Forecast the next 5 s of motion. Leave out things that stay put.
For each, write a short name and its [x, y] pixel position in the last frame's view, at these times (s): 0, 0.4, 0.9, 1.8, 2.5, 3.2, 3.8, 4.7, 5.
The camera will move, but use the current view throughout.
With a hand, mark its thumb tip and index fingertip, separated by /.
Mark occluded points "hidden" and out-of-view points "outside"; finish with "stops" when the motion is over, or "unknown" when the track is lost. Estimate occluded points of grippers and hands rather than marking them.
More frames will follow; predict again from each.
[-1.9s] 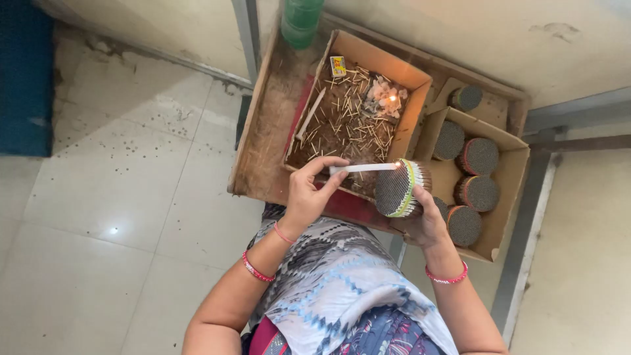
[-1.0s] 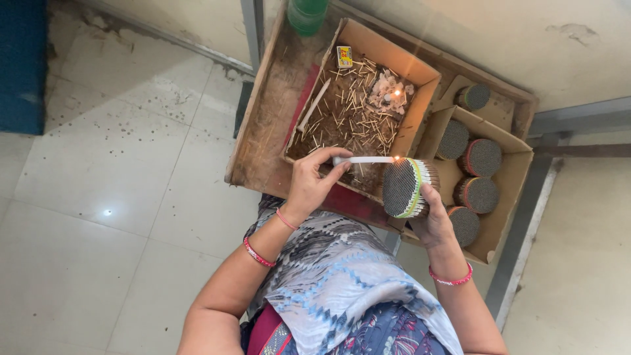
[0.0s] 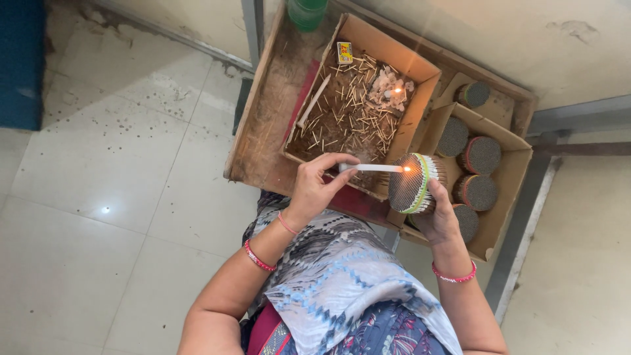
lit white candle: [372, 168] [363, 165] [376, 173] [382, 179] [367, 167] [384, 184] [375, 176] [376, 178] [366, 169]
left hand: [354, 172]/[357, 162] [348, 169]/[349, 159] [358, 177]/[361, 166] [364, 183]/[367, 172] [352, 171]/[353, 161] [366, 187]/[369, 177] [360, 180]/[362, 169] [361, 182]/[363, 172] [353, 173]/[355, 162]
right hand: [434, 180]/[415, 169] [436, 181]/[415, 169] [437, 180]/[415, 170] [440, 177]/[420, 168] [444, 179]/[424, 167] [446, 175]/[426, 165] [444, 177]/[422, 166] [447, 175]/[426, 163] [448, 177]/[427, 162]

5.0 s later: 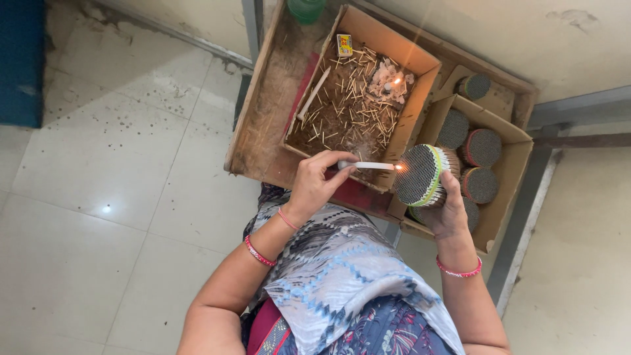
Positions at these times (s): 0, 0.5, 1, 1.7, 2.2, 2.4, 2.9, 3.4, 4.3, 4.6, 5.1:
lit white candle: [366, 165] [382, 181] [369, 168] [369, 172] [376, 177] [384, 184] [373, 174] [376, 183] [373, 154] [380, 156] [365, 167]
round bundle of sticks with yellow-green band: [424, 176] [428, 170] [428, 172] [430, 170] [433, 168] [434, 166] [434, 168] [436, 167] [425, 175] [425, 177] [467, 167]
left hand: [353, 169]/[354, 158] [367, 184]/[369, 173] [356, 173]/[358, 162] [356, 176]/[357, 165] [360, 179]/[363, 169] [368, 187]/[371, 176] [358, 178]/[361, 168] [362, 185]/[365, 175] [358, 158]/[359, 147] [365, 160]/[366, 149] [348, 171]/[351, 161]
right hand: [448, 172]/[427, 158] [450, 166]/[431, 154] [451, 169]/[430, 156] [455, 168]/[434, 154] [457, 165]/[435, 151] [457, 163]/[436, 151] [460, 165]/[437, 152] [463, 164]/[438, 149] [451, 170]/[425, 156] [449, 171]/[421, 159] [485, 172]/[464, 154]

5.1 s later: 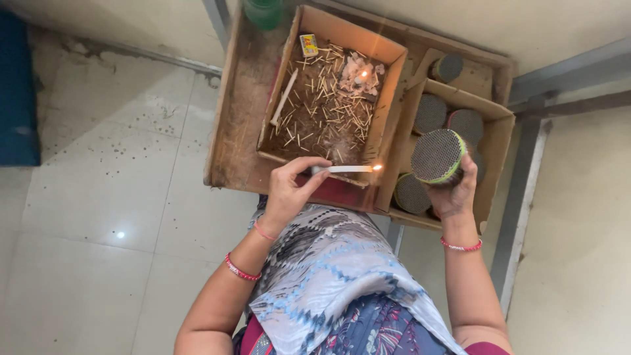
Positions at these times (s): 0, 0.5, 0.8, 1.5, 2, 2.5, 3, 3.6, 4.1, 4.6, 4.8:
lit white candle: [342, 169] [325, 173] [324, 171] [324, 164] [314, 155] [325, 130] [349, 110] [341, 151] [341, 157] [340, 158] [335, 155]
round bundle of sticks with yellow-green band: [440, 158] [423, 148] [415, 143] [430, 147] stops
round bundle of sticks with bright green band: [412, 193] [412, 193] [412, 193] [412, 193] [412, 193] [421, 185] [356, 167] [380, 176] [385, 175] stops
left hand: [326, 175]/[328, 165] [311, 177]/[312, 170] [308, 175]/[309, 166] [308, 168]/[308, 160] [298, 161]/[298, 153] [307, 144]/[308, 139] [330, 131]/[333, 127] [323, 157]/[324, 149] [324, 162]/[324, 153] [324, 164]/[324, 155] [321, 161]/[320, 151]
right hand: [468, 157]/[447, 140] [433, 142]/[427, 135] [422, 142]/[419, 135] [439, 143]/[436, 133] [415, 163]/[446, 144] [412, 201]/[446, 157] [366, 187]/[366, 139] [395, 190]/[377, 167] [411, 172]/[386, 160] stops

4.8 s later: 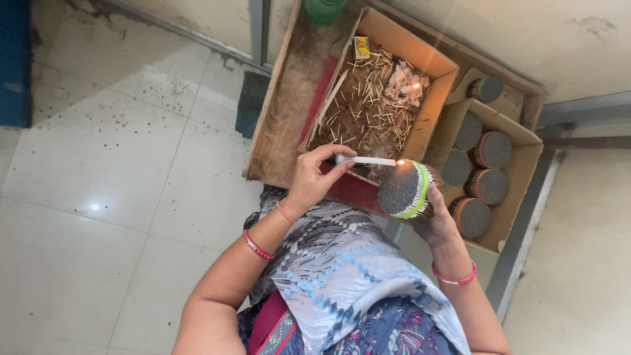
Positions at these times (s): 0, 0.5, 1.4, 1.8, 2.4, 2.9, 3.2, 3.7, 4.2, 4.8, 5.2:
lit white candle: [366, 160] [371, 163] [368, 166] [365, 162] [377, 175] [369, 167] [365, 163] [369, 163] [376, 171] [380, 181] [373, 173]
left hand: [350, 164]/[351, 154] [355, 168]/[356, 157] [354, 170]/[356, 160] [350, 167]/[351, 157] [361, 178]/[364, 168] [355, 170]/[357, 161] [352, 168]/[353, 157] [354, 168]/[356, 157] [362, 175]/[364, 166] [365, 185]/[370, 175] [359, 177]/[363, 169]

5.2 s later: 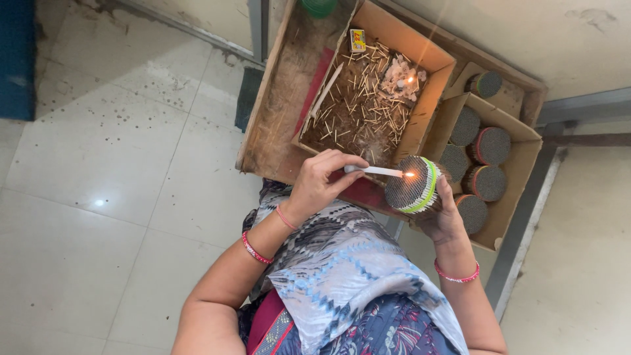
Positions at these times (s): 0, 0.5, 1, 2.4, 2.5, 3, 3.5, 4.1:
lit white candle: [374, 170] [363, 162] [380, 177] [365, 164] [365, 165] [374, 173] [377, 176] [376, 179]
left hand: [359, 174]/[363, 166] [351, 166]/[353, 157] [364, 182]/[368, 172] [353, 168]/[356, 158] [354, 167]/[355, 158] [361, 177]/[363, 168] stops

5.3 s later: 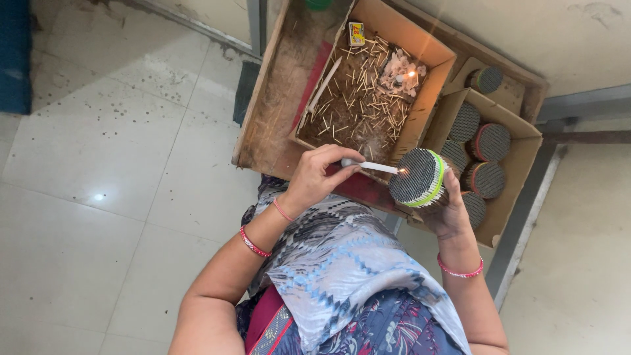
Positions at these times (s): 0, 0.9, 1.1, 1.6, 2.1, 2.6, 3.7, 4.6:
lit white candle: [370, 166] [383, 180] [381, 179] [369, 169] [368, 169] [371, 172] [373, 160] [380, 176]
round bundle of sticks with bright green band: [419, 178] [423, 175] [424, 175] [424, 177] [426, 178] [432, 176] [425, 181] [434, 176]
left hand: [356, 169]/[359, 159] [367, 185]/[374, 174] [366, 183]/[371, 173] [356, 172]/[360, 162] [354, 171]/[360, 162] [357, 175]/[361, 165] [360, 164]/[362, 152] [364, 180]/[369, 170]
right hand: [453, 171]/[423, 159] [454, 167]/[425, 160] [455, 168]/[426, 159] [456, 170]/[428, 160] [462, 170]/[431, 159] [468, 170]/[436, 157] [460, 175]/[429, 162] [470, 170]/[436, 157]

